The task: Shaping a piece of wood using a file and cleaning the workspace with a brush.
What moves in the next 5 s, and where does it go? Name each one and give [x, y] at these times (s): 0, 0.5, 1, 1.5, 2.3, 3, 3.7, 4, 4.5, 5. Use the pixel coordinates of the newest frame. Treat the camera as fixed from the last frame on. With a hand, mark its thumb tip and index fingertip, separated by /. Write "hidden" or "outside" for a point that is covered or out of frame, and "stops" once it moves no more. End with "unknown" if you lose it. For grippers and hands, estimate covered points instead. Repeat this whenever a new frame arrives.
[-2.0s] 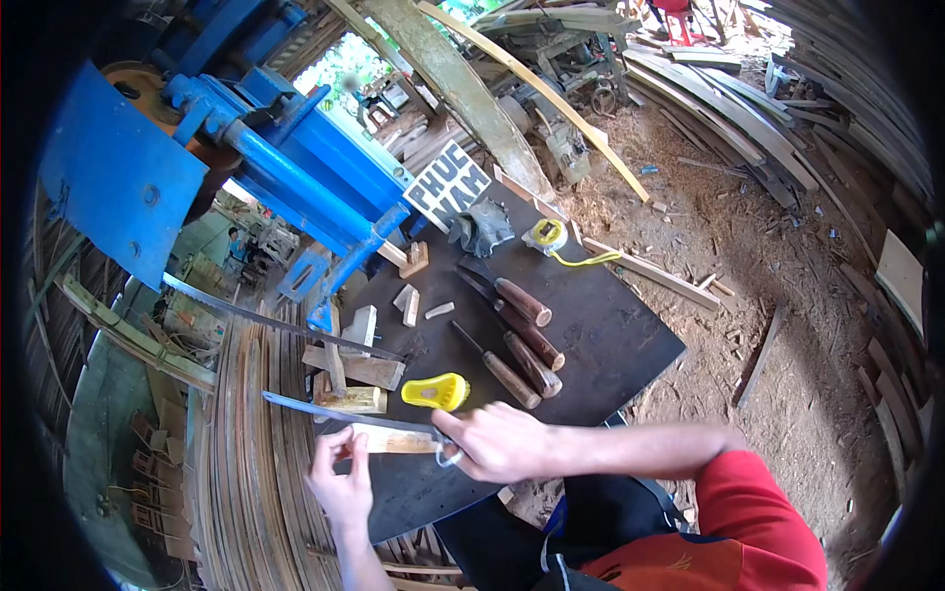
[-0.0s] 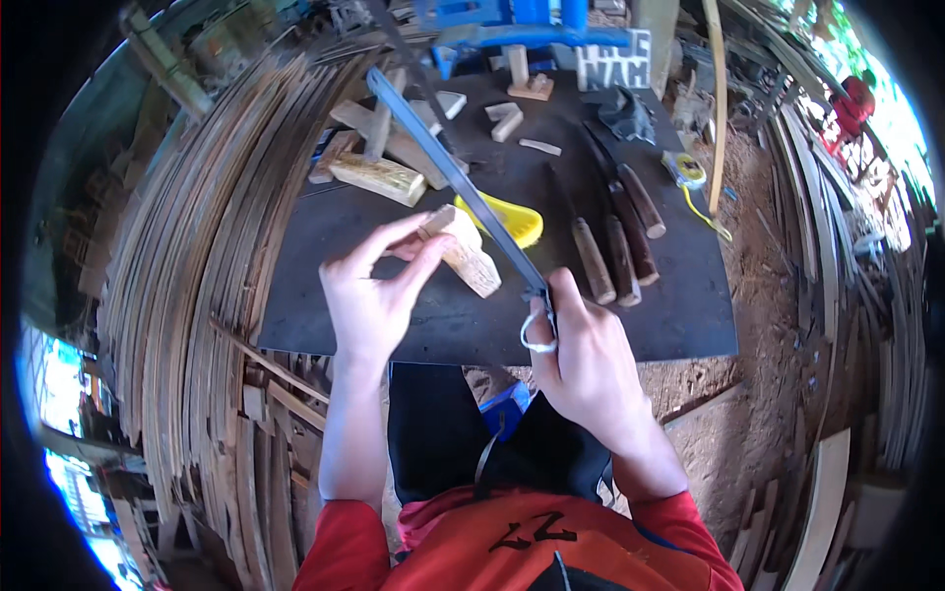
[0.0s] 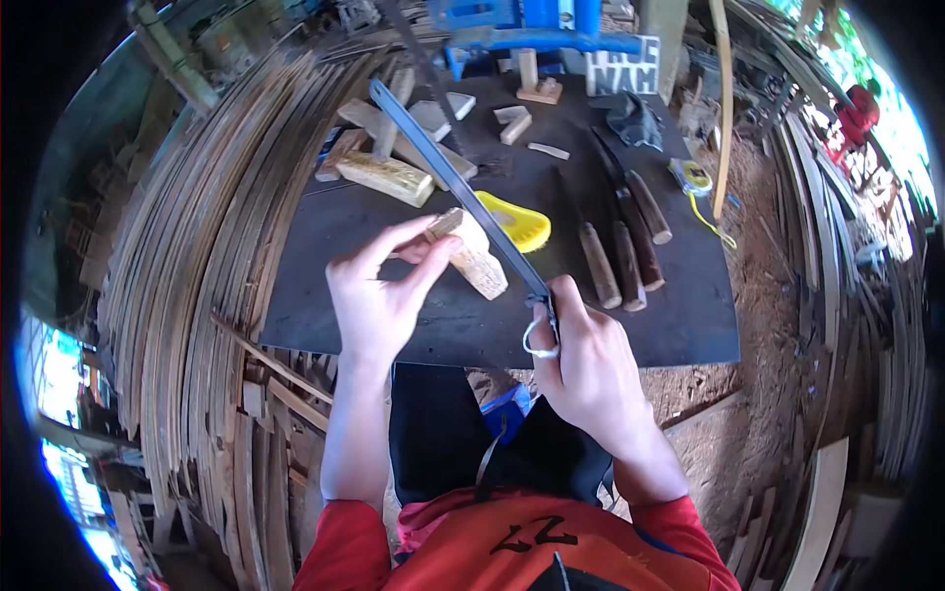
notched light-brown wood piece: [468, 253] [454, 257] [387, 249] [404, 258] [404, 271] [414, 274] [423, 275] [434, 280] [444, 304] [433, 326]
long thin metal file blade: [470, 198] [455, 221] [445, 173] [423, 225] [457, 265] [467, 278] [474, 280] [475, 282] [481, 301] [477, 327]
left hand: [446, 246]/[433, 217] [432, 238]/[413, 217] [336, 223]/[331, 215] [372, 245]/[352, 232] [392, 253]/[394, 245] [442, 303]/[448, 249] [449, 302]/[437, 265] [442, 303]/[446, 271] [447, 323]/[450, 301] [452, 349]/[458, 301]
right hand: [539, 330]/[553, 306] [525, 335]/[539, 315] [519, 258]/[528, 228] [493, 281]/[497, 248] [517, 308]/[525, 290] [530, 319]/[541, 308] [532, 321]/[544, 308] [527, 320]/[536, 294] [543, 340]/[555, 332] [546, 381]/[559, 370]

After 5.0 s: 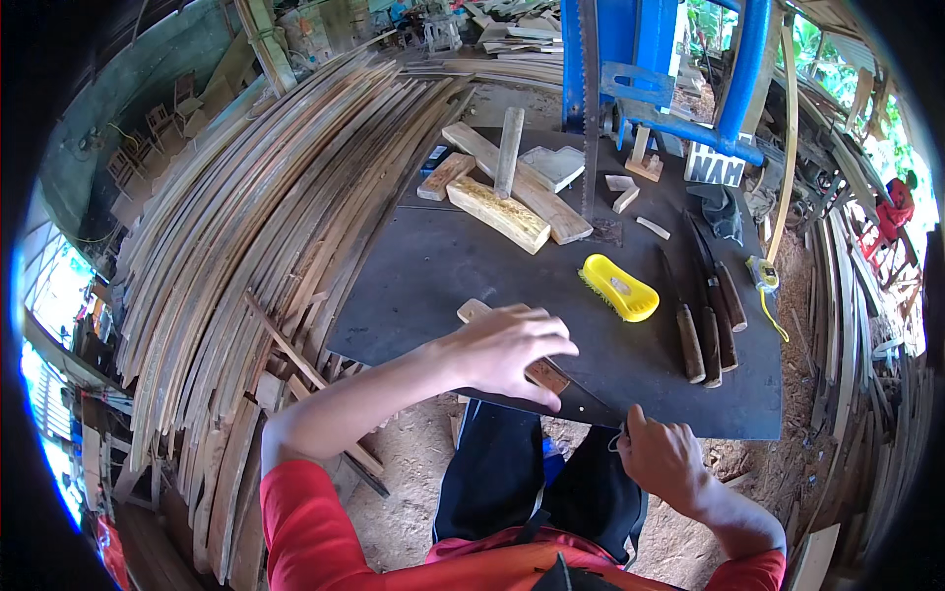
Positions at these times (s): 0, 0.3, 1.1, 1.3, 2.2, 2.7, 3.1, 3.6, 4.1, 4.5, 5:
notched light-brown wood piece: [537, 371] [512, 345] stops
long thin metal file blade: [569, 378] [562, 378] [571, 378] [566, 377] [571, 391] [581, 398] [575, 391] [589, 395] stops
left hand: [552, 396]/[565, 352] [504, 286]/[490, 289] [499, 273]/[474, 280] [497, 270]/[471, 278] [487, 263]/[467, 275] [488, 265]/[469, 276] [489, 265]/[470, 276] [491, 267]/[471, 280] [497, 268]/[477, 275] [496, 267]/[478, 276] [491, 265]/[470, 271]
right hand: [623, 437]/[637, 429] [623, 441]/[638, 426] [629, 446]/[645, 439] [620, 445]/[635, 437] [627, 457]/[644, 447] [633, 461]/[649, 453] [632, 458]/[648, 447] [638, 458]/[654, 451] stops

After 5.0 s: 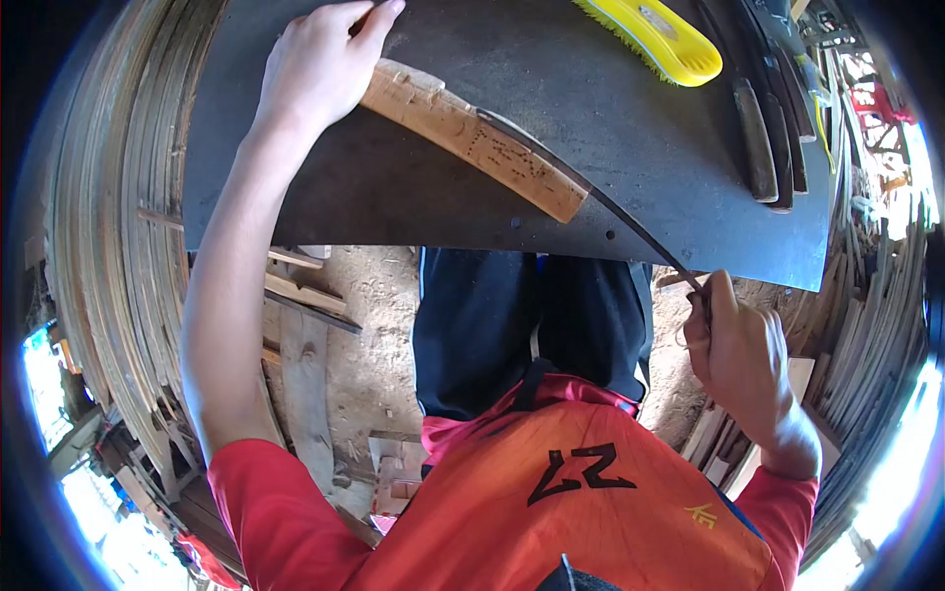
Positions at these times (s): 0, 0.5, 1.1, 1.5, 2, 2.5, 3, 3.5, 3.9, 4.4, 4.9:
notched light-brown wood piece: [458, 130] [449, 126] [438, 132] [438, 129] [424, 109] [418, 102] [427, 105] [432, 104] [433, 100] [440, 98] [442, 95]
long thin metal file blade: [600, 195] [610, 209] [591, 216] [597, 220] [570, 212] [549, 212] [556, 201] [552, 189] [559, 191] stops
left hand: [392, 5]/[359, 28] [387, 10]/[373, 8] [396, 11]/[369, 16] [404, 11]/[333, 36] outside/[336, 19] outside/[340, 14] outside/[345, 16] outside/[348, 18] outside/[348, 14] outside/[351, 20] outside/[361, 11]
right hand: [683, 308]/[704, 296] [685, 318]/[705, 311] [666, 328]/[687, 319] [670, 319]/[687, 312] [642, 318]/[663, 315] [612, 341]/[636, 335] [613, 331]/[638, 319] [620, 314]/[640, 295] [623, 314]/[647, 309] [623, 326]/[646, 322] [622, 330]/[647, 308]

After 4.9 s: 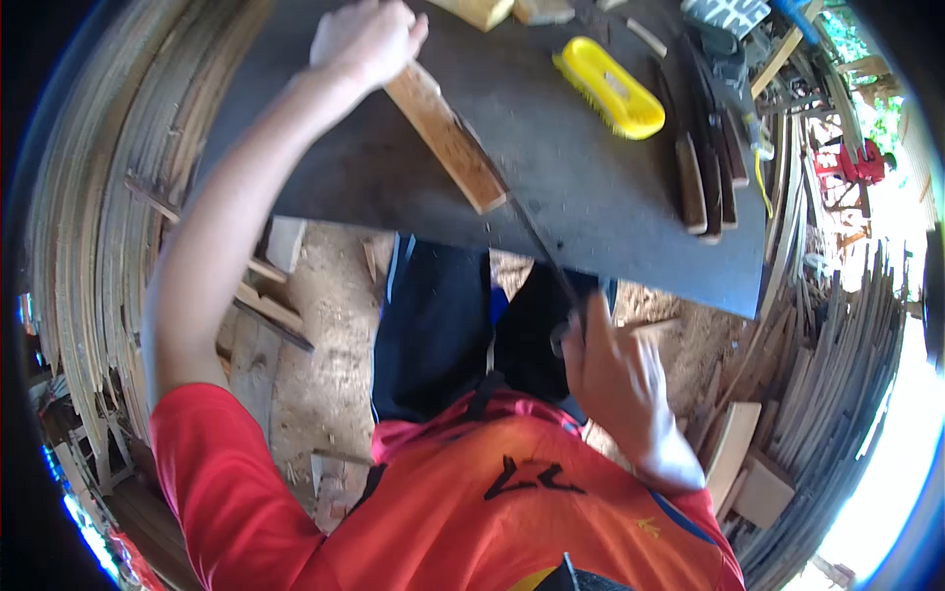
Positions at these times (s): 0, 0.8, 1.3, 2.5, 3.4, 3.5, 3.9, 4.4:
long thin metal file blade: [524, 219] [519, 219] [589, 200] [526, 232] [540, 236] [543, 237] [547, 245] [516, 202]
right hand: [569, 333]/[591, 315] [567, 334]/[592, 323] [599, 331]/[611, 330] [579, 344]/[595, 340] [587, 352]/[605, 349] [591, 354]/[607, 348] [592, 361]/[610, 356] [566, 319]/[587, 317]

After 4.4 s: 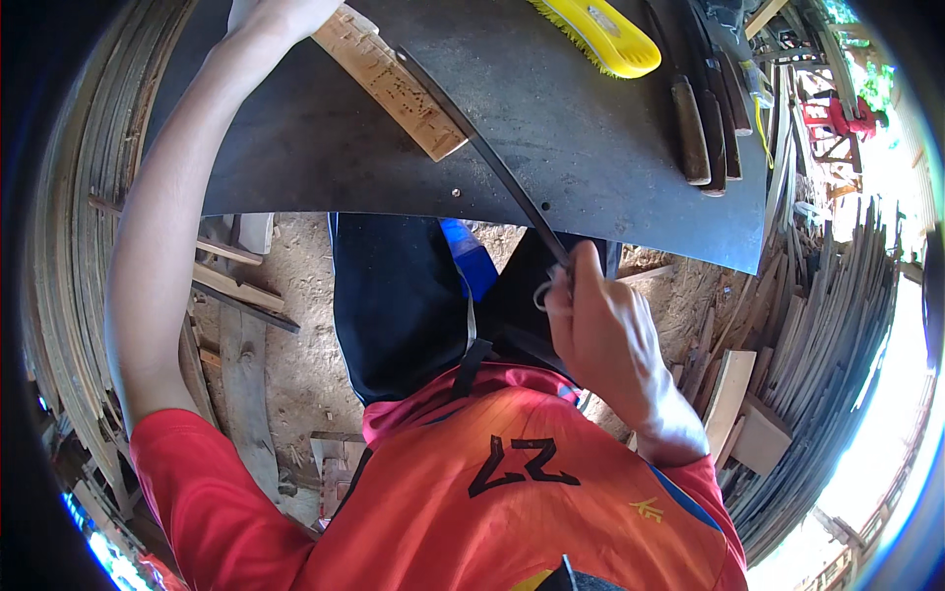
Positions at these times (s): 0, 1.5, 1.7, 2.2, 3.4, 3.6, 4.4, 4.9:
notched light-brown wood piece: [384, 77] [389, 72] [421, 64] [396, 69] [390, 81] stops
long thin metal file blade: [490, 157] [465, 125] [510, 153] [527, 126] [471, 114] [484, 104] [479, 131] [485, 133]
left hand: outside outside/[329, 2] outside outside outside outside outside outside
right hand: [556, 284]/[579, 282] [539, 238]/[568, 230] [565, 278]/[588, 269] [597, 247]/[617, 240] [557, 236]/[583, 230] [560, 227]/[591, 224] [546, 248]/[573, 242] [550, 257]/[578, 253]

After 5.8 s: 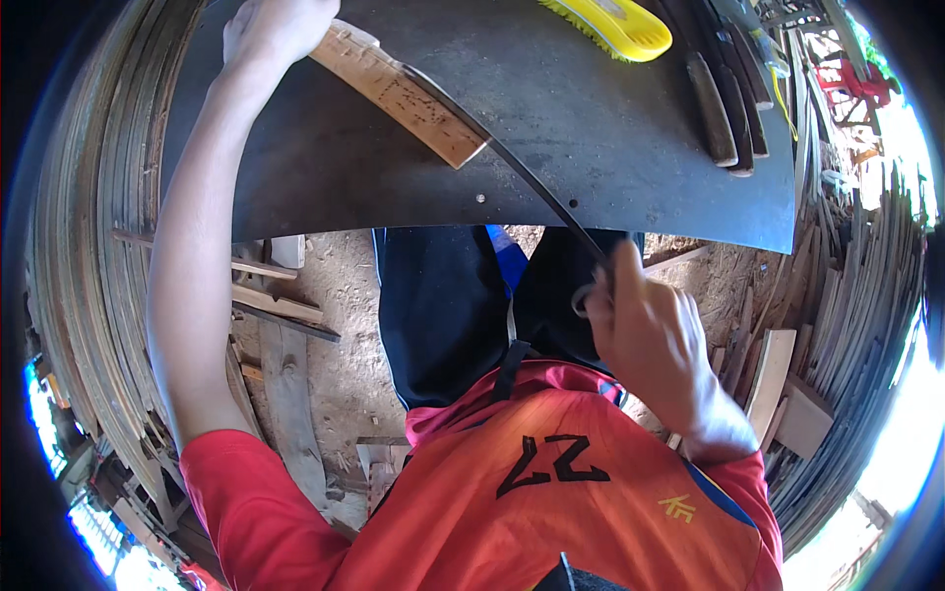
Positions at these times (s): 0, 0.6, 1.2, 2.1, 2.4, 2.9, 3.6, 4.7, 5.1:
long thin metal file blade: [511, 160] [522, 157] [505, 148] [504, 155] [491, 145] [495, 149] [514, 163] [484, 130] [505, 141]
right hand: [590, 284]/[617, 272] [594, 285]/[624, 272] [585, 276]/[617, 265] [582, 271]/[613, 261] [571, 253]/[601, 244] [575, 272]/[604, 261] [593, 285]/[620, 272] [552, 246]/[587, 238] [582, 255]/[612, 246]

